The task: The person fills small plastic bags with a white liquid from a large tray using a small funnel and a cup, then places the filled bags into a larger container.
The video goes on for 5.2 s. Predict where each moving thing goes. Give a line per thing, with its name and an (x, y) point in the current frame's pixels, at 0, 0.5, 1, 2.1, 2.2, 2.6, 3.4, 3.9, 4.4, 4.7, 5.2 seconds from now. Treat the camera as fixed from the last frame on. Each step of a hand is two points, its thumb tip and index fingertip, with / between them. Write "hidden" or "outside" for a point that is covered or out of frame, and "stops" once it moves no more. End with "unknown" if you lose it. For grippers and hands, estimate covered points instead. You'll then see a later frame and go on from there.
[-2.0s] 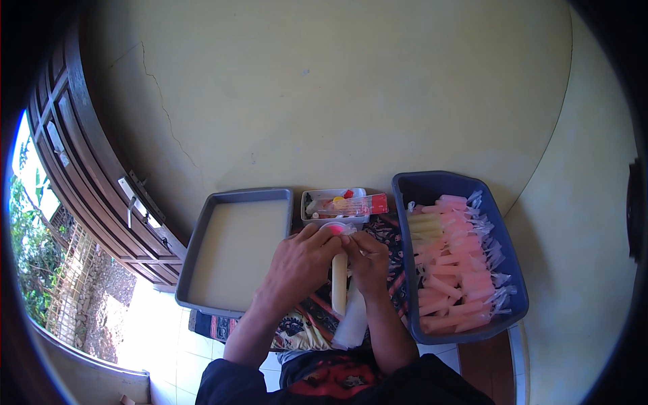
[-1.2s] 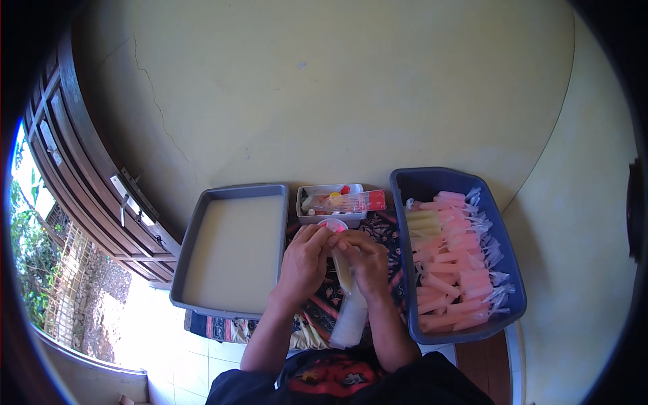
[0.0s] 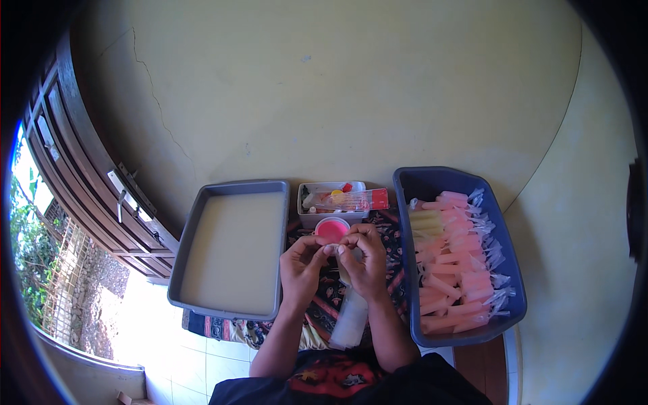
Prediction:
filled pale yellow plastic bag: (344, 271) (340, 261) (338, 260) (333, 265) (332, 267) (334, 268) (339, 268) (379, 226) (444, 209) (428, 207) (422, 219)
left hand: (328, 247)/(327, 241) (321, 243)/(322, 233) (319, 248)/(323, 238) (325, 255)/(326, 250) (327, 257)/(328, 253) (332, 260)/(331, 259) (338, 265)/(333, 263) (358, 193)/(360, 197) (424, 201)/(422, 188) (412, 206)/(417, 197) (407, 218)/(408, 214)
right hand: (340, 246)/(342, 242) (333, 247)/(332, 236) (345, 239)/(343, 236) (332, 247)/(331, 242) (333, 248)/(332, 244) (333, 250)/(332, 244) (344, 220)/(345, 212) (381, 251)/(396, 213) (447, 216)/(449, 200) (438, 212)/(436, 199) (432, 223)/(428, 214)

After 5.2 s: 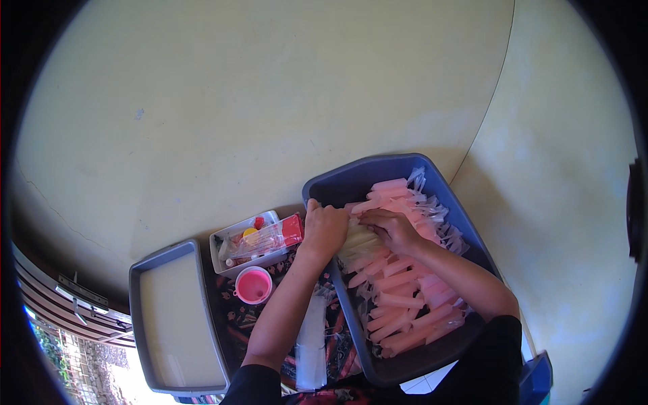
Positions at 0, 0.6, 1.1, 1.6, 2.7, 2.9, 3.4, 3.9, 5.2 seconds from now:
clear plastic bag: hidden hidden hidden hidden (304, 311) (290, 324) (267, 329) (263, 324) (254, 330)
left hand: (339, 231)/(339, 225) (357, 226)/(350, 206) (280, 286)/(266, 264) (267, 332)/(255, 317) (278, 316)/(275, 310) (271, 316)/(275, 308) (247, 314)/(258, 306) (265, 330)/(259, 314) (238, 317)/(240, 310)
right hand: (369, 228)/(361, 220) (371, 220)/(362, 203) (296, 323)/(296, 264) (282, 326)/(286, 296) (299, 288)/(300, 284) (291, 301)/(293, 299) (274, 341)/(271, 340) (265, 311)/(259, 304) (261, 296)/(256, 280)

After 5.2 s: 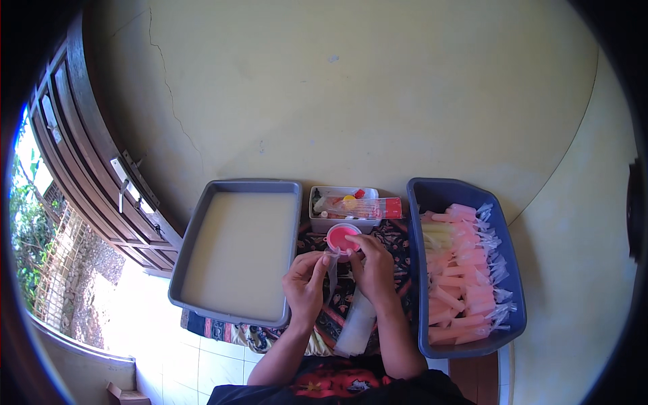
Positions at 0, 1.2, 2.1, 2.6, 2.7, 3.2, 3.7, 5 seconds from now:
pink funnel: (343, 239) (351, 231) (339, 239) (332, 243) (330, 243) (316, 245) (302, 253) hidden
white plastic cup: (343, 248) (343, 248) (343, 248) (343, 248) (343, 248) (344, 243) (345, 230) (254, 227)
left hand: (325, 259)/(326, 254) (324, 256)/(326, 253) (335, 264)/(310, 236) (334, 260)/(324, 236) (334, 261)/(321, 237) (323, 263)/(301, 239) (311, 274)/(281, 249) unknown
right hand: (349, 250)/(350, 235) (368, 249)/(368, 242) (351, 252)/(349, 243) (340, 256)/(339, 247) (342, 254)/(341, 243) (337, 256)/(359, 217) (332, 244)/(365, 203) (274, 245)/(254, 216)

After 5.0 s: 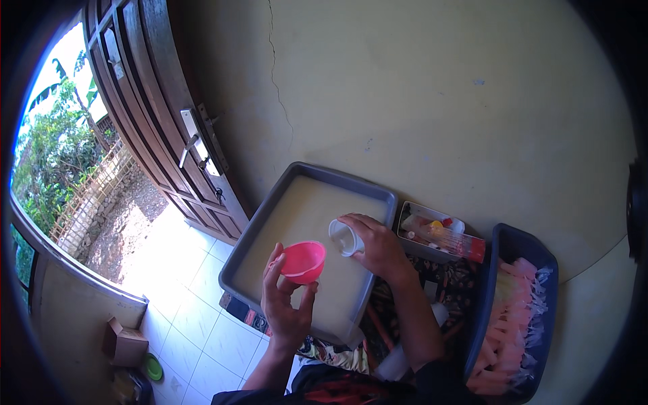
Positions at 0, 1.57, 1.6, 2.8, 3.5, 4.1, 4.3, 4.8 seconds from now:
pink funnel: hidden (423, 263) (421, 264) (408, 258) (408, 259) (403, 261) (399, 258) (345, 265)
white plastic cup: (347, 237) (518, 272) (514, 271) (480, 273) (487, 280) (494, 283) (497, 277) (416, 247)
clear plastic bag: hidden (425, 315) (423, 315) (415, 311) (417, 310) (420, 314) (419, 316) (373, 318)
right hand: (352, 252)/(342, 218) (468, 260)/(517, 225) (465, 262)/(513, 225) (444, 263)/(456, 234) (445, 262)/(446, 240) (440, 267)/(477, 229) (438, 263)/(485, 221) (384, 245)/(423, 198)

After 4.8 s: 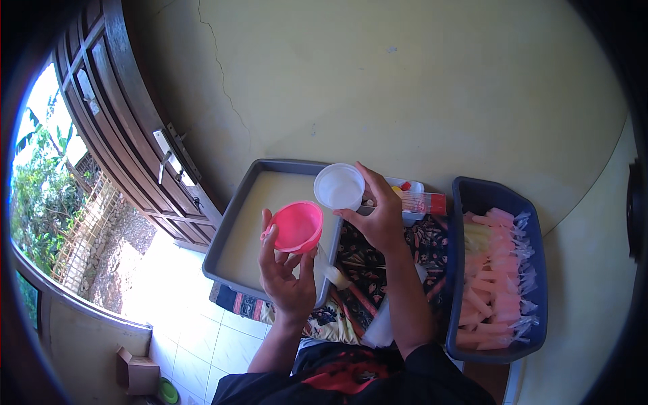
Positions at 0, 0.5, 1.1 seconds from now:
pink funnel: (297, 227) (290, 246) (289, 244)
white plastic cup: (340, 188) (313, 210) (312, 213)
left hand: (310, 248)/(272, 222) (306, 265)/(271, 240) (305, 265)/(270, 239)
right hand: (336, 209)/(363, 161) (321, 223)/(310, 191) (323, 224)/(306, 198)

